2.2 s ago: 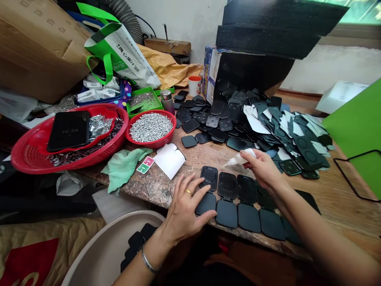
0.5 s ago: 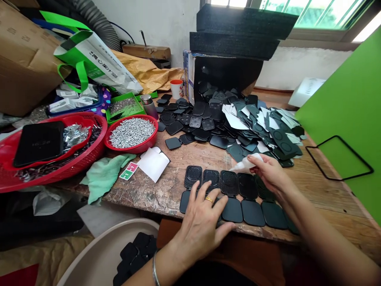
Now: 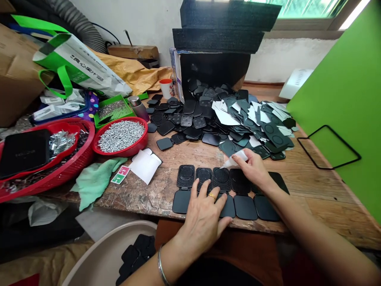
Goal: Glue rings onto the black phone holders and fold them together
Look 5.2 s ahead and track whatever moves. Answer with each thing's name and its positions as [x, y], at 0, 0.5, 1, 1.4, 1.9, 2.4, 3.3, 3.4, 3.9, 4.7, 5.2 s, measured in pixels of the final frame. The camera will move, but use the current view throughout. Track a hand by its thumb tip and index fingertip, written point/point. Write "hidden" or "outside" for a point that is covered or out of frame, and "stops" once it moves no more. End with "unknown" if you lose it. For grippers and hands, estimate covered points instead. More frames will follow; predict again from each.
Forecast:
small white glue bottle: [236, 159] [227, 165] [257, 160] [255, 160] [252, 170] [273, 160] [285, 169] [278, 172] [290, 162] [300, 164] [294, 169]
left hand: [233, 219]/[230, 195] [233, 218]/[230, 195] [243, 219]/[241, 194] [254, 218]/[251, 195] [254, 218]/[250, 196] [249, 216]/[246, 194] [271, 216]/[269, 198] [271, 216]/[269, 198] [266, 213]/[264, 196] [293, 218]/[289, 203] [294, 218]/[290, 203]
right hand: [233, 156]/[238, 160] [225, 164]/[230, 169] [256, 155]/[258, 159] [252, 156]/[254, 160] [249, 168]/[257, 174] [272, 154]/[272, 160] [278, 166]/[288, 173] [273, 169]/[283, 176] [292, 156]/[290, 162] [297, 161]/[301, 166] [288, 166]/[297, 173]

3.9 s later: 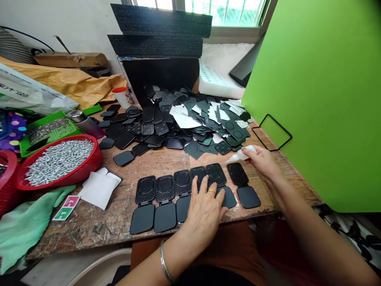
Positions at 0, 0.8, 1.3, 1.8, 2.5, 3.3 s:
small white glue bottle: [242, 154] [250, 154] [245, 160] [267, 157] [175, 180] [130, 164]
left hand: [228, 207]/[225, 191] [250, 205]/[247, 192] [251, 204]/[248, 191] [252, 208]/[248, 194] [174, 192]/[171, 179] [129, 170]/[117, 162]
right hand: [241, 149]/[243, 153] [248, 152]/[253, 156] [241, 158]/[248, 163] [269, 154]/[269, 155] [167, 193]/[176, 182] [224, 147]/[223, 149]

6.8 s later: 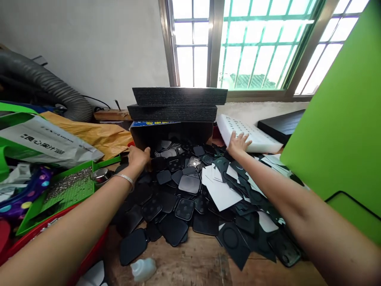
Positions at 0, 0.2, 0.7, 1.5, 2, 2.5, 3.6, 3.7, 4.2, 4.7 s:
white slotted foam tray: [248, 134] [250, 136] [249, 137] [256, 123] [257, 161] [252, 171] [260, 184] stops
thin silver ring: hidden hidden hidden hidden hidden hidden [296, 195] [300, 204] outside outside
left hand: [149, 148]/[137, 146] [157, 153]/[135, 146] [169, 180]/[158, 165] [241, 200]/[239, 182] [243, 197]/[239, 185] [234, 197]/[234, 187] outside outside outside outside
right hand: [228, 146]/[234, 133] [229, 150]/[237, 136] [227, 142]/[234, 131] [266, 120]/[280, 110] [280, 195]/[289, 176] [280, 217]/[270, 206] [293, 188]/[291, 189] [303, 202]/[297, 198] outside outside

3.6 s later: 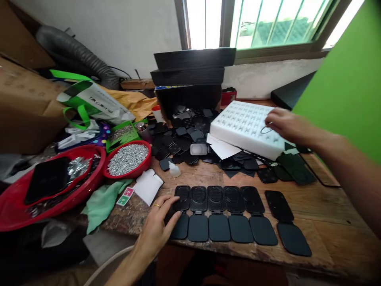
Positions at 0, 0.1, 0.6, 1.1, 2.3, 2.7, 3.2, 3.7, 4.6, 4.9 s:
thin silver ring: [267, 130] [261, 127] [187, 189] [180, 196] [183, 194] stops
thin silver ring: hidden hidden hidden hidden hidden [219, 157] [199, 195] stops
thin silver ring: hidden hidden hidden hidden hidden hidden hidden hidden [250, 123] [224, 189]
left hand: [178, 210]/[180, 198] [174, 216]/[176, 203] [176, 221]/[177, 207] [176, 221]/[178, 207] [193, 210]/[196, 200] [199, 221]/[201, 208] [198, 225]/[201, 211] [197, 218]/[200, 205] [213, 220]/[214, 204] [214, 224]/[215, 208]
right hand: [267, 126]/[267, 127] [264, 126]/[263, 126] [191, 186]/[195, 189] [188, 191]/[185, 193] [242, 132]/[247, 132] [223, 157]/[220, 158] [207, 204]/[207, 205] [215, 184]/[212, 184] [247, 130]/[251, 131] [224, 180]/[231, 187]

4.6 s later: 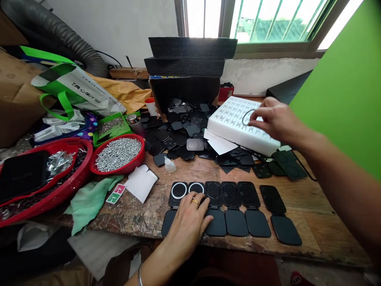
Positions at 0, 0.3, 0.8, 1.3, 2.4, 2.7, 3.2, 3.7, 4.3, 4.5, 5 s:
thin silver ring: [249, 118] [221, 184] [214, 190] stops
thin silver ring: hidden hidden hidden hidden hidden hidden hidden hidden [248, 126] [232, 176] [231, 190]
left hand: [210, 216]/[211, 200] [211, 220]/[212, 204] [211, 219]/[212, 204] [212, 217]/[213, 200] [233, 219]/[237, 204] [232, 219]/[236, 204] [229, 219]/[234, 203] [229, 219]/[234, 203] [230, 219]/[235, 203] [231, 219]/[233, 203] [232, 219]/[232, 206]
right hand: [246, 125]/[250, 126] [222, 175]/[229, 182] [217, 180]/[224, 188] [219, 181]/[220, 187] [250, 128]/[248, 129] [255, 125]/[251, 128] [252, 128]/[249, 132] [250, 128]/[249, 132] [254, 122]/[249, 121] [236, 171]/[235, 171] [236, 183]/[232, 186]

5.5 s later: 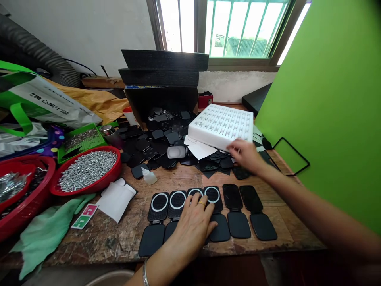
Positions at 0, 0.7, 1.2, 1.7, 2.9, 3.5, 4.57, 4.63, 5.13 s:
thin silver ring: hidden hidden hidden hidden [250, 189] [249, 192] [250, 201] stops
left hand: [214, 223]/[216, 209] [234, 227]/[234, 208] [234, 227]/[234, 207] [240, 228]/[233, 212] [261, 228]/[252, 205] [261, 228]/[254, 206] [138, 201]/[137, 197] [130, 201]/[128, 197] [116, 222]/[115, 213]
right hand: [229, 149]/[226, 151] [236, 145]/[234, 143] [232, 185]/[230, 187] [240, 189]/[236, 192] [261, 197]/[253, 192] [263, 199]/[252, 195] [185, 193]/[182, 193] [175, 192]/[172, 190] [131, 213]/[130, 215]

